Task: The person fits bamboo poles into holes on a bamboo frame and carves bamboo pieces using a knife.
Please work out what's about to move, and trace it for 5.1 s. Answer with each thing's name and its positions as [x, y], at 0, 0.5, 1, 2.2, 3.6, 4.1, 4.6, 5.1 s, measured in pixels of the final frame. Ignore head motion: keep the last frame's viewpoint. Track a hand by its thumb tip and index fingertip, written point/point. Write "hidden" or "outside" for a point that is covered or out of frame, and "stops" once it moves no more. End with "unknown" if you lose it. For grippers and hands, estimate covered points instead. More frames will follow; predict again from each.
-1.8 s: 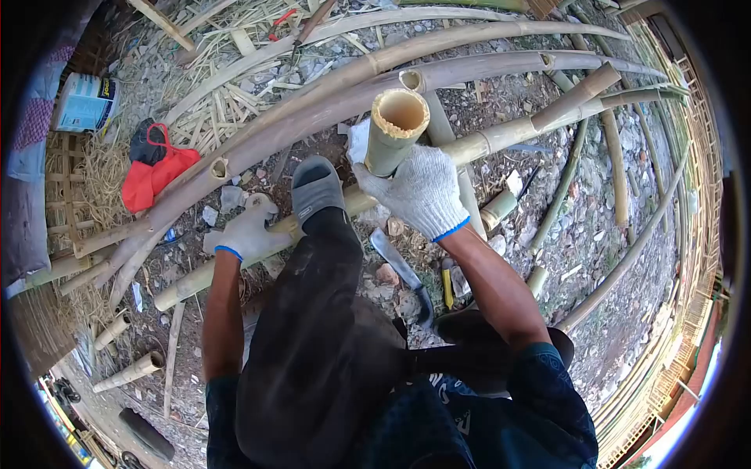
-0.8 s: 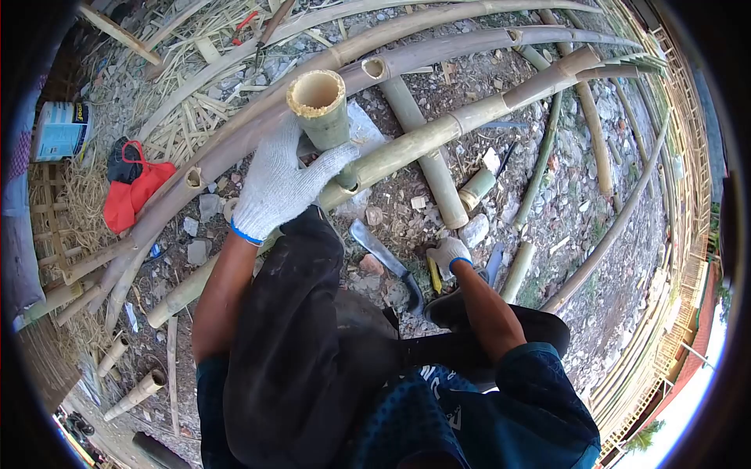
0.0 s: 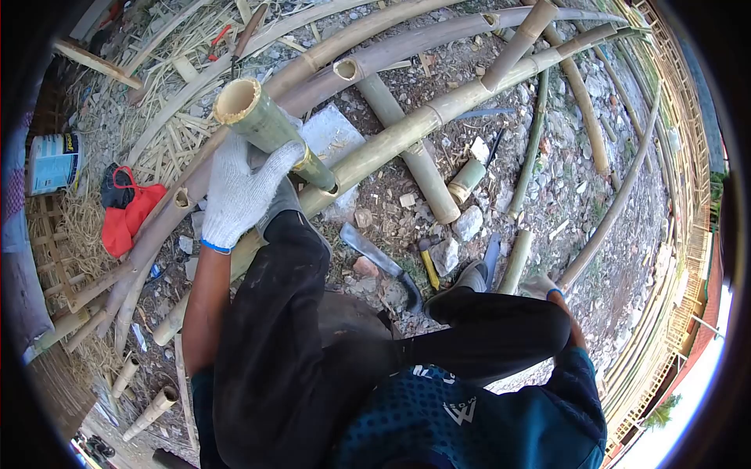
short green bamboo tube: [272, 132] [271, 139] [269, 153] [288, 147] [307, 169] [322, 167] [310, 165] [319, 172]
thick pale green bamboo segment: [514, 265] [523, 271] [555, 136] [550, 132] [293, 119] [419, 29] [274, 83] [502, 55]
left hand: [297, 147]/[282, 122] [289, 143]/[280, 121] [270, 148]/[262, 127] [312, 164]/[298, 143] [334, 191]/[310, 146] [342, 200]/[326, 165] [338, 198]/[314, 147] [341, 208]/[322, 156]
right hand: [522, 287]/[527, 286] [485, 286]/[495, 282] [570, 101]/[552, 103] [552, 92]/[541, 96] [466, 250]/[433, 15] [512, 230]/outside [477, 242]/[438, 25] unknown

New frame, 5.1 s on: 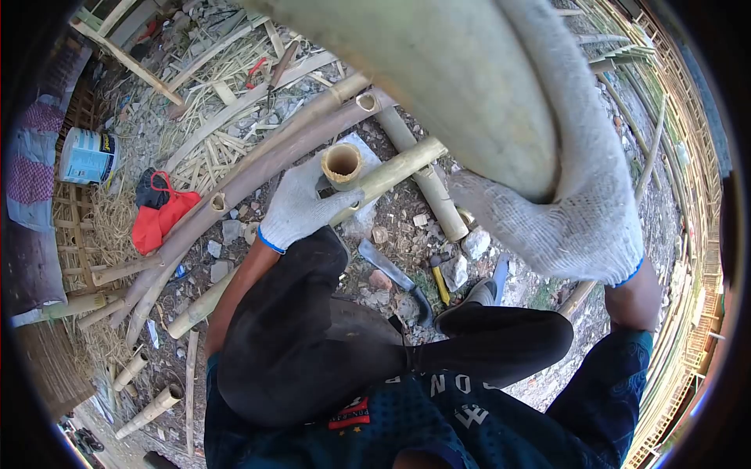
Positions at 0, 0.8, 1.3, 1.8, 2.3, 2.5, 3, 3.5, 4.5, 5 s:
short green bamboo tube: [343, 170] [346, 177] [348, 190] [359, 192] [363, 189] [348, 181] [371, 217] [365, 217] [315, 125] [308, 121]
long green bamboo pole with pegs: [401, 166] [401, 166] [401, 166] [401, 166] [509, 127] [466, 124] [467, 126] [477, 126] [445, 107] [410, 118]
thick pale green bamboo segment: [440, 70] [356, 72] [323, 128] [330, 110] [381, 87] [347, 112] [588, 212] [534, 228] stops
left hand: [358, 196]/[345, 160] [362, 201]/[353, 166] [363, 197]/[356, 166] [371, 209]/[364, 176] [369, 210]/[371, 171] [359, 192]/[364, 157] [366, 226]/[386, 207] [368, 232]/[378, 215] [335, 131]/[328, 122] [330, 118]/[322, 115]
right hand: [466, 171]/[459, 15] [457, 208]/[435, 68] [449, 229]/[413, 125] [452, 235]/[432, 121] [455, 254]/[472, 142] [440, 237]/[454, 142] [569, 205]/[590, 204] [546, 151]/[547, 154] [496, 13]/[517, 16] [500, 26]/[511, 30]

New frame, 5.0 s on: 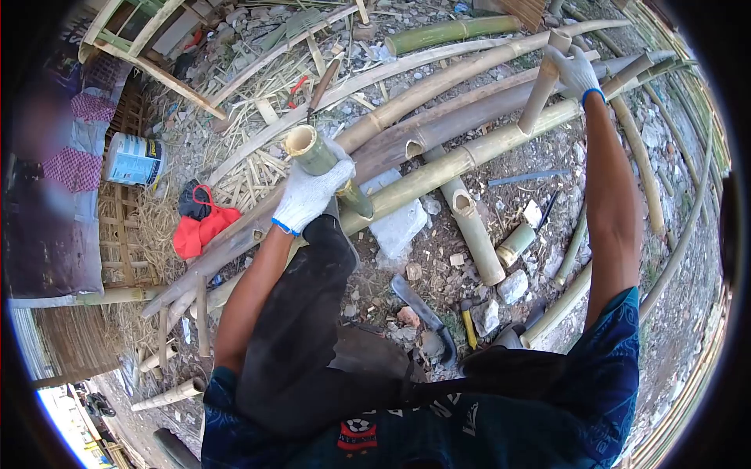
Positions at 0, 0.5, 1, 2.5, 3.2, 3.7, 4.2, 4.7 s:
short green bamboo tube: [326, 168] [321, 167] [340, 210] [403, 313] [339, 206] [337, 194] [347, 192] hidden
long green bamboo pole with pegs: [428, 177] [397, 183] [422, 221] [566, 269] [441, 200] [408, 213] [377, 223] [356, 246]
thick pale green bamboo segment: [560, 305] [572, 287] [680, 188] [546, 264] [546, 264] [545, 254] [531, 253] [362, 200]
left hand: [350, 164]/[342, 161] [348, 172]/[343, 165] [371, 217]/[365, 211] [407, 331]/[423, 319] [370, 215]/[361, 210] [365, 210]/[361, 206] [370, 212]/[364, 204] [369, 210]/[370, 192]
right hand: [545, 47]/[558, 50] [541, 306]/[567, 305] [613, 261]/[651, 237] [641, 180]/[645, 184] [577, 68]/[587, 54] [536, 288]/[560, 265] [531, 301]/[545, 282] [495, 290]/[449, 175]

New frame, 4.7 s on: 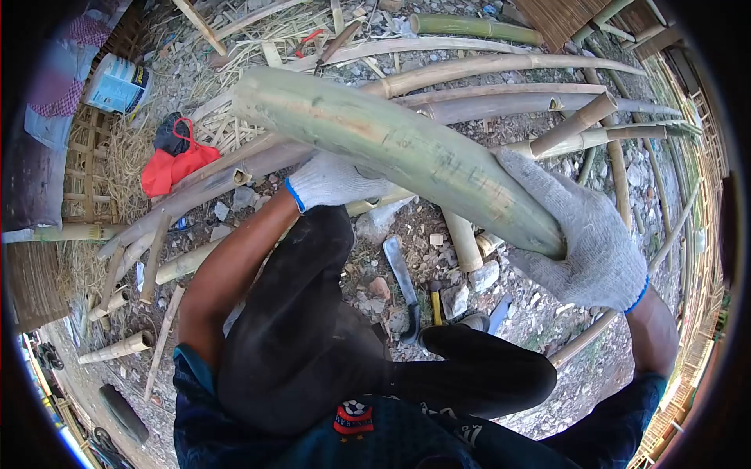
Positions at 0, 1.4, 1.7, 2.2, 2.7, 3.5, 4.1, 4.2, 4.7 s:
short green bamboo tube: hidden [367, 177] [365, 167] [360, 155] [323, 139] [314, 129] [321, 156] [321, 166] [326, 173]
long green bamboo pole with pegs: [393, 195] [460, 205] [462, 203] [421, 198] [295, 195] [278, 194] [255, 202] [257, 206] [256, 215]
thick pale green bamboo segment: [405, 150] [520, 286] stops
long grey-brown bamboo pole with pegs: [282, 156] [282, 156] [282, 156] [282, 156] [282, 156] [282, 156] [282, 156] [262, 144] [300, 140]
left hand: [389, 166]/[390, 149] [387, 189]/[383, 175] [389, 167]/[381, 157] [385, 169]/[381, 159] [237, 243]/[222, 235] [153, 282]/[160, 298] [152, 266]/[147, 268] [150, 262]/[147, 265] [123, 224]/[139, 235]
right hand: [529, 259]/[516, 145] [598, 107]/[622, 95] [599, 142]/[617, 134] [442, 121]/[469, 71] [307, 78]/[333, 90] [316, 78]/[333, 95] [318, 105]/[337, 118] [317, 113]/[336, 127] [319, 124]/[343, 136]

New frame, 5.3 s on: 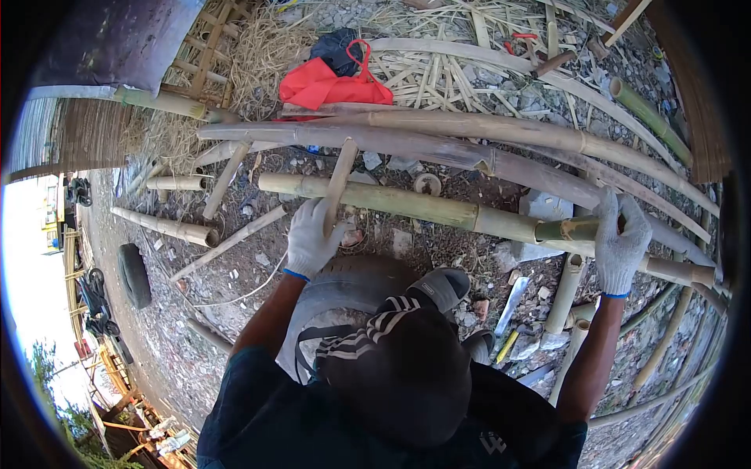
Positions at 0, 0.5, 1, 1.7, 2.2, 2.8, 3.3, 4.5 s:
short green bamboo tube: [575, 229] [581, 233] [589, 249] [636, 237] [627, 247] [632, 245] [641, 259] [634, 240]
long green bamboo pole with pegs: [483, 220] [489, 220] [514, 235] [562, 238] [518, 234] [513, 233] [534, 236] [564, 239]
long grey-brown bamboo pole with pegs: [505, 164] [529, 173] [529, 173] [529, 173] [501, 169] [485, 172] [514, 158] [564, 111]
left hand: [340, 223]/[327, 198] [384, 213]/[384, 191] [399, 225]/[395, 205] [449, 229]/[448, 202] [448, 230]/[447, 209] [440, 227]/[443, 207] [442, 229]/[444, 209] [450, 223]/[449, 198]
right hand: [608, 192]/[608, 213] [612, 198]/[611, 218] [612, 220]/[610, 240] [664, 195]/[660, 213] [523, 192]/[532, 150] [527, 190]/[532, 160] [558, 185]/[563, 154] [658, 208]/[674, 211]

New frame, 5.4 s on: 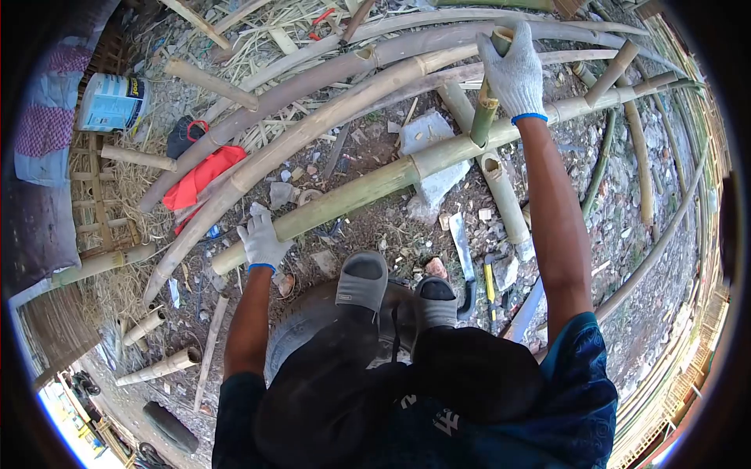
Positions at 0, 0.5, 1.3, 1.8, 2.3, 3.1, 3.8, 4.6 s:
short green bamboo tube: [488, 100] [486, 99] [473, 84] [515, 92] [505, 79] [507, 91] [483, 73] [477, 74]
long green bamboo pole with pegs: [434, 158] [434, 168] [411, 150] [439, 158] [437, 150] [429, 158] [432, 154] [428, 152]
flat white stone slab: [432, 143] [432, 143] [432, 143] [427, 144] [422, 154] [359, 202] stops
machete with black handle: [465, 258] [465, 258] [465, 258] [465, 258] [465, 258] [465, 258] [467, 257] [350, 185]
left hand: [289, 241]/[264, 208] [248, 281]/[230, 253] [261, 253]/[250, 232] [261, 253]/[251, 232] [256, 249]/[245, 231] [262, 248]/[251, 231] stops
right hand: [478, 37]/[502, 28] [471, 31]/[489, 18] [462, 27]/[491, 14] [430, 188]/[477, 160] [432, 166]/[453, 156] [382, 216]/[397, 207] [471, 286]/[486, 284] [353, 223]/[363, 216]

